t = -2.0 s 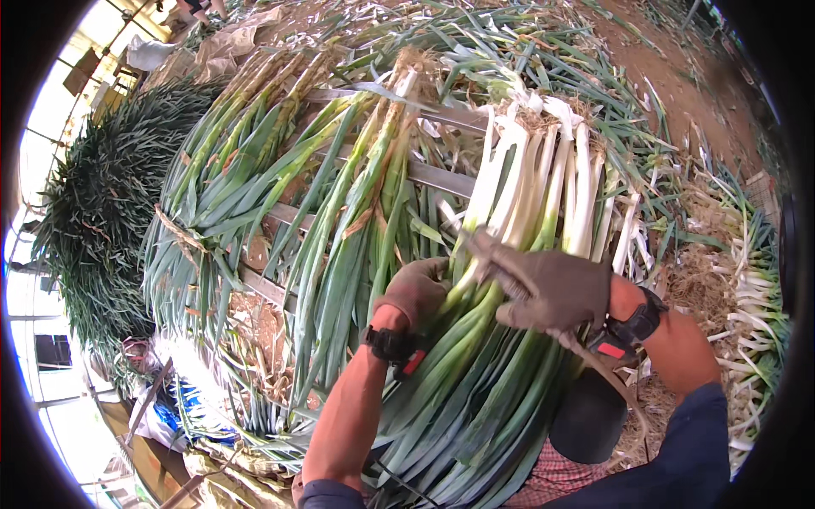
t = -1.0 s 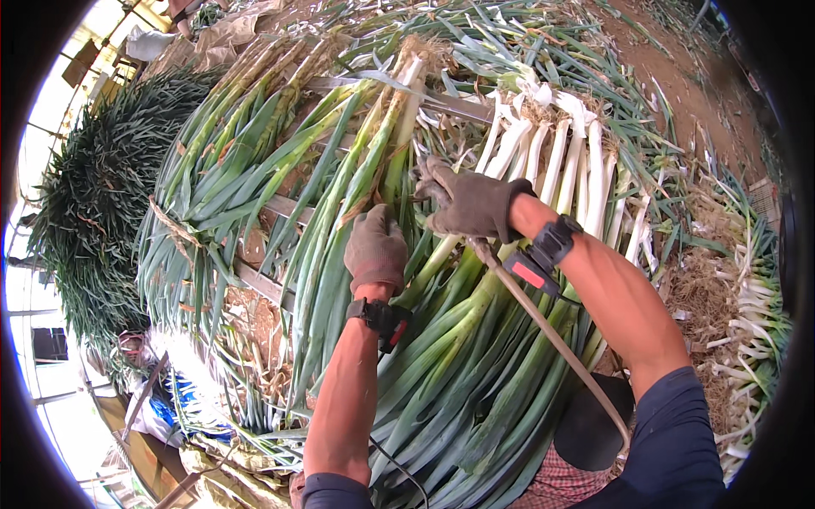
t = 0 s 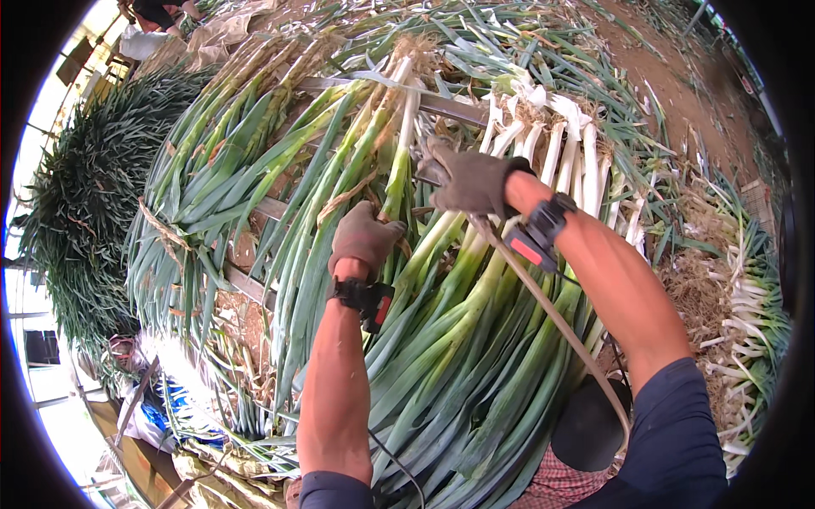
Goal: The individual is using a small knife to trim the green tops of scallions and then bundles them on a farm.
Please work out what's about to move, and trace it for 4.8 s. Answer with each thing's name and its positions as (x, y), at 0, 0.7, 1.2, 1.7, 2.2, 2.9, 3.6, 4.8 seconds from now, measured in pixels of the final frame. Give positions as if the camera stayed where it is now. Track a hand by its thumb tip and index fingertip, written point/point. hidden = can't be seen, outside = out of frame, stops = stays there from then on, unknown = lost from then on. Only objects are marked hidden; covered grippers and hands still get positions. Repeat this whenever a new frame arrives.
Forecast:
metal air gun with hose: (439, 176) (474, 145) (470, 281) (476, 248) (492, 280) (491, 276) (496, 272) (456, 175)
long white-stemmed scallion: (400, 165) (435, 199) (418, 211) (394, 188) (394, 188) (401, 169) (395, 169) (419, 213)
left hand: (401, 227)/(379, 222) (407, 260)/(401, 246) (384, 230)/(379, 227) (372, 227)/(344, 223) (286, 100)/(305, 103) (427, 216)/(419, 219) (398, 90)/(374, 98) (406, 262)/(400, 229)
right hand: (438, 202)/(441, 146) (461, 169)/(459, 123) (464, 320)/(452, 235) (474, 292)/(473, 209) (490, 318)/(479, 263) (491, 319)/(492, 236) (491, 315)/(492, 230) (465, 198)/(466, 142)

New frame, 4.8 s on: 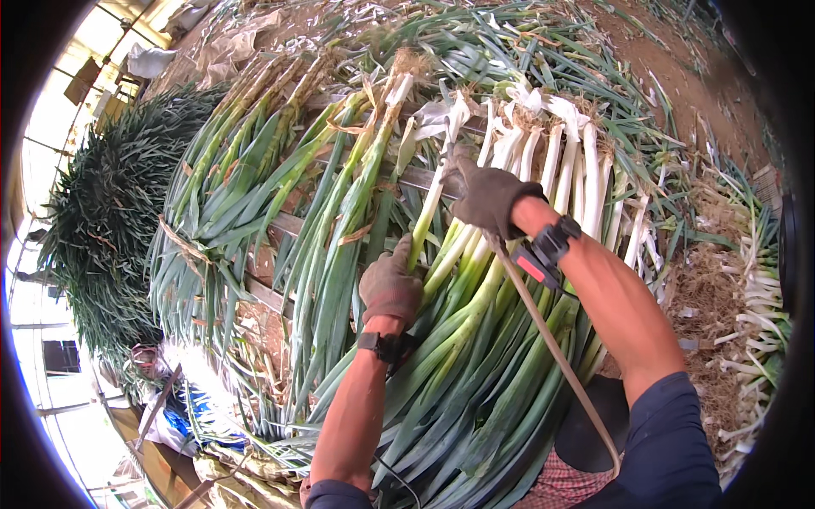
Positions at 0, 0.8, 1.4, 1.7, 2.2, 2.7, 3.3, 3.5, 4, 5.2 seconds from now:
metal air gun with hose: (458, 185) (481, 252) (448, 256) (434, 209) (442, 165) (466, 276) (477, 252) (491, 247) (416, 274) (428, 222)
long white-stemmed scallion: (372, 165) (372, 165) (391, 187) (389, 181) (394, 174) (400, 202) (396, 230) stops
long white-stemmed scallion: hidden (351, 164) (369, 185) (368, 185) (373, 173) (369, 184) (352, 202) (352, 202) (352, 190) (370, 225)
loose green leaf with white sheath: hidden hidden hidden hidden hidden hidden (439, 257) (273, 150) (260, 208) (260, 208)
left hand: (415, 269)/(408, 238) (369, 231)/(354, 207) (390, 256)/(389, 258) (395, 233)/(384, 233) (397, 228)/(378, 212) (404, 248)/(380, 241) (431, 275)/(418, 281) (285, 142)/(265, 142) (366, 232)/(348, 221) (371, 275)/(365, 266)
right hand: (467, 206)/(467, 151) (479, 296)/(471, 219) (441, 289)/(430, 224) (429, 234)/(424, 183) (440, 189)/(436, 135) (480, 318)/(469, 243) (479, 294)/(469, 199) (491, 288)/(485, 198) (420, 309)/(414, 246) (417, 251)/(415, 184)

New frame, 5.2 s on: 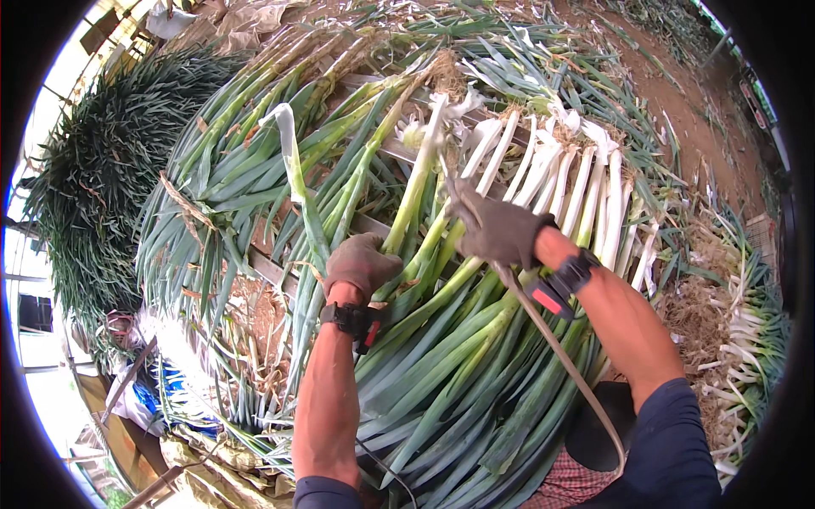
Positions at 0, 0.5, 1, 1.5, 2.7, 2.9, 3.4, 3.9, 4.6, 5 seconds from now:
metal air gun with hose: (466, 216) (519, 251) (492, 284) (429, 212) (420, 240) (449, 263) (471, 276) (461, 278) (402, 293) (403, 291)
long white-stemmed scallion: (407, 210) (461, 233) hidden hidden hidden hidden hidden hidden hidden hidden
long white-stemmed scallion: (365, 159) (365, 159) (411, 211) (395, 210) (407, 219) (409, 227) (424, 245) stops
slender scallion: hidden hidden (385, 199) (370, 194) (376, 206) (386, 210) (397, 222) stops
long white-stemmed scallion: hidden hidden hidden hidden hidden (323, 142) (324, 140) (346, 216) (352, 229) (352, 224)
loose green leaf with white sheath: (295, 178) (295, 178) (336, 228) (332, 202) (333, 224) (340, 231) (362, 210) hidden hidden hidden
left hand: (393, 263)/(384, 254) (415, 263)/(401, 255) (353, 279)/(360, 271) (370, 231)/(359, 218) (378, 246)/(365, 241) (382, 256)/(376, 256) (289, 194)/(283, 186) (319, 320)/(301, 310) (350, 260)/(337, 250) (352, 260)/(342, 251)
right hand: (453, 244)/(455, 178) (517, 284)/(521, 207) (494, 329)/(486, 242) (424, 241)/(427, 182) (415, 276)/(409, 206) (452, 298)/(443, 231) (476, 313)/(461, 232) (462, 318)/(450, 238) (402, 332)/(400, 263) (399, 321)/(399, 255)

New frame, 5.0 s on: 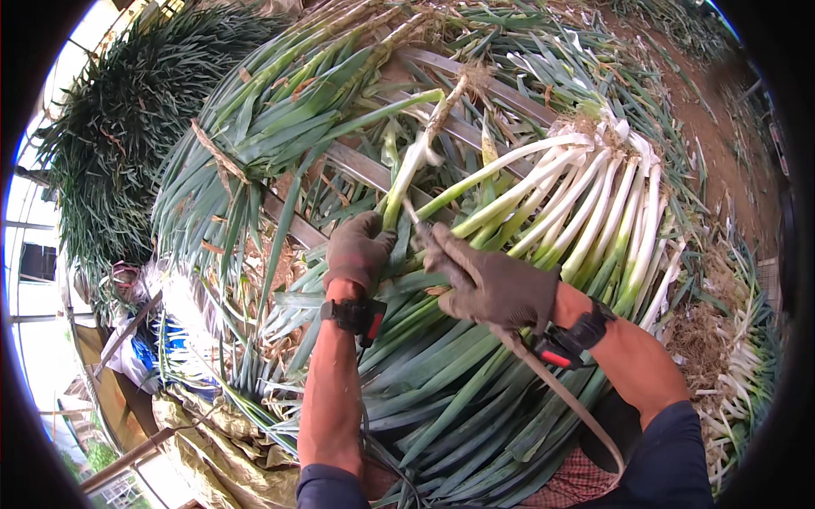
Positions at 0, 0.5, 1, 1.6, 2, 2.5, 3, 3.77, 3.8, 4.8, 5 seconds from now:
metal air gun with hose: (448, 267) (459, 149) (473, 210) (524, 286) (585, 277) (587, 326) (621, 323) hidden hidden hidden hidden
long white-stemmed scallion: (397, 193) (400, 192) (398, 188) (416, 193) (457, 187) (432, 148) (490, 161) (519, 181) (519, 179) hidden hidden
bunch of peeled scallions: hidden hidden hidden hidden (493, 208) (453, 153) (505, 182) (542, 205) (538, 205) (511, 196) (511, 204)
left hand: (391, 231)/(381, 221) (397, 241)/(383, 223) (398, 237)/(397, 220) (392, 232)/(396, 210) (470, 243)/(442, 207) (447, 196)/(430, 182) (499, 210)/(481, 193) (532, 226)/(514, 205) (531, 225)/(513, 206) (521, 199)/(508, 190) (525, 210)/(514, 197)
right hand: (443, 298)/(446, 231) (449, 174)/(461, 131) (469, 244)/(467, 178) (532, 331)/(516, 245) (579, 324)/(581, 239) (592, 372)/(577, 291) (621, 367)/(618, 291) (600, 231)/(605, 224) (587, 218)/(594, 215) (526, 174)/(533, 202) (524, 187)/(526, 184)

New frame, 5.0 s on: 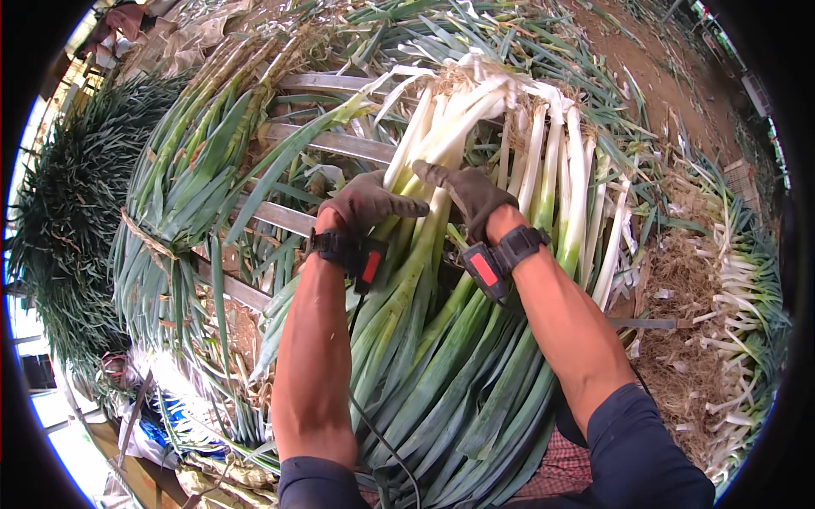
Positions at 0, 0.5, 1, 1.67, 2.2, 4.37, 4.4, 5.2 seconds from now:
bunch of peeled scallions: (415, 204) (396, 231) hidden hidden outside outside outside outside
clump of white scallion skins: hidden hidden hidden hidden hidden (346, 407) (327, 388) (520, 180)
left hand: (425, 208)/(416, 195) (431, 283)/(415, 205) unknown
right hand: (417, 184)/(428, 177) (398, 225)/(381, 169) unknown

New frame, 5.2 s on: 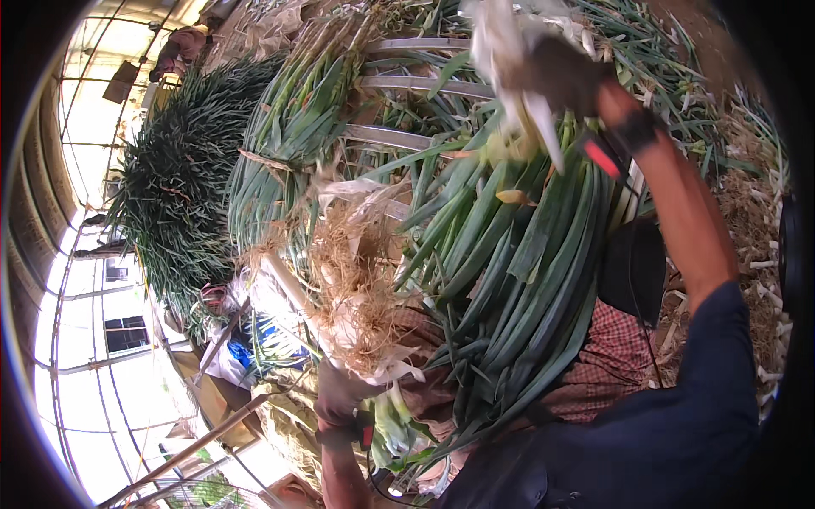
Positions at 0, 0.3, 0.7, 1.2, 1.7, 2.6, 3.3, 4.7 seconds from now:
bunch of peeled scallions: (360, 350) (359, 363) (352, 365) (352, 371) (349, 369) (397, 353) (402, 326) (455, 312)
clump of white scallion skins: (509, 70) (540, 248) hidden hidden hidden hidden hidden hidden
left hand: (395, 383)/(378, 349) (362, 375)/(355, 358) (352, 381)/(354, 376) (340, 380)/(338, 374) (348, 378)/(340, 367) (429, 360)/(398, 328) (442, 342)/(398, 301) (489, 304)/(457, 272)
right hand: (508, 85)/(509, 81) (522, 157)/(514, 124) (423, 317)/(396, 259) (364, 303)/(354, 284) (456, 121)/(439, 86) (488, 39)/(480, 28) (541, 265)/(533, 245) (484, 309)/(387, 265)

